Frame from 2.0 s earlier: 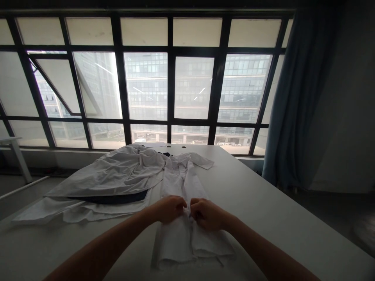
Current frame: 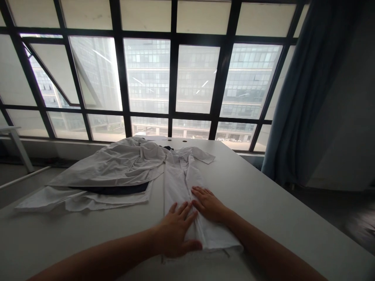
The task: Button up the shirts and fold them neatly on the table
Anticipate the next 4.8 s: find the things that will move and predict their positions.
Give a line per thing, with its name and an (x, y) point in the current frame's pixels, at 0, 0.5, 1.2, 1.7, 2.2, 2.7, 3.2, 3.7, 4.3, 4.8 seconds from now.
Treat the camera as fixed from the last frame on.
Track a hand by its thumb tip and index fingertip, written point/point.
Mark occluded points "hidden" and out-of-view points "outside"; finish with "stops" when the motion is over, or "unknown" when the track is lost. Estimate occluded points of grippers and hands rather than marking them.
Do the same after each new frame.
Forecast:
white button-up shirt: (188, 195) (183, 195) (184, 198) (184, 200) (185, 199) (183, 194) (185, 204) (183, 201) (184, 199) (183, 192)
left hand: (202, 247)/(200, 213) (181, 200)/(183, 193) (182, 192)/(181, 182) (180, 186)/(177, 177) (178, 173)/(174, 166) (176, 165)/(173, 160) (175, 186)/(173, 178) (154, 205)/(167, 201) (158, 202)/(171, 201) (164, 189)/(166, 192)
right hand: (193, 201)/(191, 191) (185, 201)/(186, 189) (186, 194)/(187, 180) (184, 188)/(187, 178) (185, 173)/(188, 167) (184, 164)/(188, 160) (188, 181)/(191, 175) (210, 201)/(199, 192) (203, 202)/(198, 196) (199, 189)/(200, 196)

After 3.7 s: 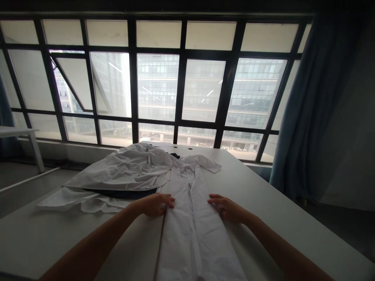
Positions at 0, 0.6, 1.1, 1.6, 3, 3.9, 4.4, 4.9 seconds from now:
white button-up shirt: (191, 209) (192, 207) (192, 199) (190, 199) (189, 201) (187, 202) (187, 201) (189, 200)
left hand: (163, 211)/(175, 208) (167, 209)/(179, 208) (173, 195)/(175, 199) (176, 193)/(171, 195) (190, 215)/(190, 201) (184, 186)/(180, 179) (180, 184)/(175, 176) (205, 233)/(203, 208)
right hand: (218, 210)/(207, 201) (211, 211)/(206, 205) (208, 198)/(208, 205) unknown

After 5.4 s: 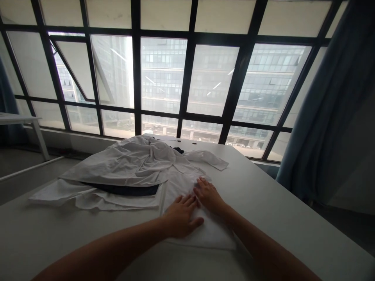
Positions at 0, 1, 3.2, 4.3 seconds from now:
white button-up shirt: (192, 205) (192, 213) (265, 195) (290, 199)
left hand: (203, 219)/(201, 202) (190, 195)/(187, 184) (209, 246)/(207, 217) (209, 245)/(208, 217)
right hand: (197, 189)/(198, 180) (190, 194)/(193, 184) (225, 188)/(234, 183) (265, 197)/(260, 190)

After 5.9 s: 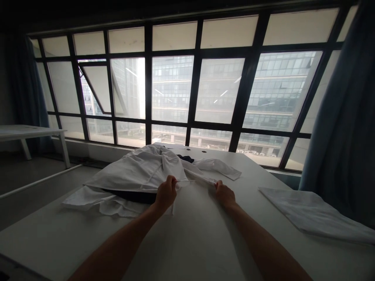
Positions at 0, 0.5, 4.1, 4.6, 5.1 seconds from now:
white button-up shirt: (149, 170) (166, 180) (230, 225) (214, 211) (227, 227)
left hand: (174, 180)/(175, 182) (210, 213)/(212, 215) (200, 198)/(188, 202) (173, 192)/(174, 185) (189, 221)/(182, 222)

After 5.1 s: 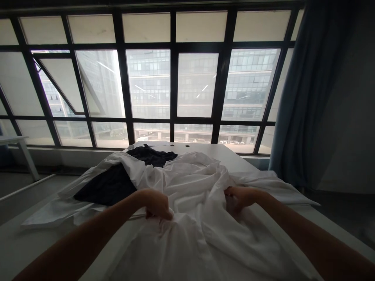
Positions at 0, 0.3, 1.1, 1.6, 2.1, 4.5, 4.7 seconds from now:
white button-up shirt: (190, 211) (190, 206) (187, 201) (189, 203) (189, 199) (186, 197) (188, 203)
left hand: (166, 213)/(160, 215) (155, 168)/(154, 169) (143, 167)/(142, 168) (173, 172)/(168, 170) (169, 162)/(164, 166) (174, 172)/(168, 171) (181, 205)/(172, 198)
right hand: (234, 212)/(221, 193) (237, 172)/(236, 172) (220, 175)/(219, 174) (205, 169)/(209, 167) (212, 160)/(211, 158) (196, 178)/(204, 182) unknown

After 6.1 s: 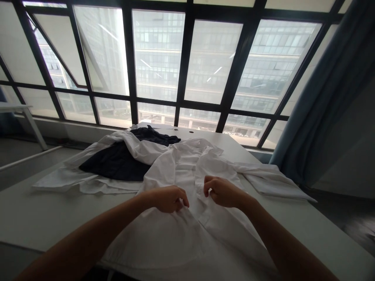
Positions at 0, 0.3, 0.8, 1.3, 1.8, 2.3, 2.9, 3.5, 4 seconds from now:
left hand: (179, 206)/(187, 211) (180, 207)/(184, 210) (176, 209)/(176, 209) (190, 206)/(190, 206) (189, 204)/(184, 205) (194, 197)/(185, 205) (190, 195)/(187, 202) (196, 194)/(188, 200) (195, 192)/(189, 197)
right hand: (211, 196)/(205, 202) (213, 219)/(206, 214) (200, 229)/(201, 230) (193, 211)/(208, 223) (198, 220)/(208, 228) (201, 221)/(203, 228) (194, 188)/(196, 194) (195, 191)/(197, 194) (197, 191)/(199, 193)

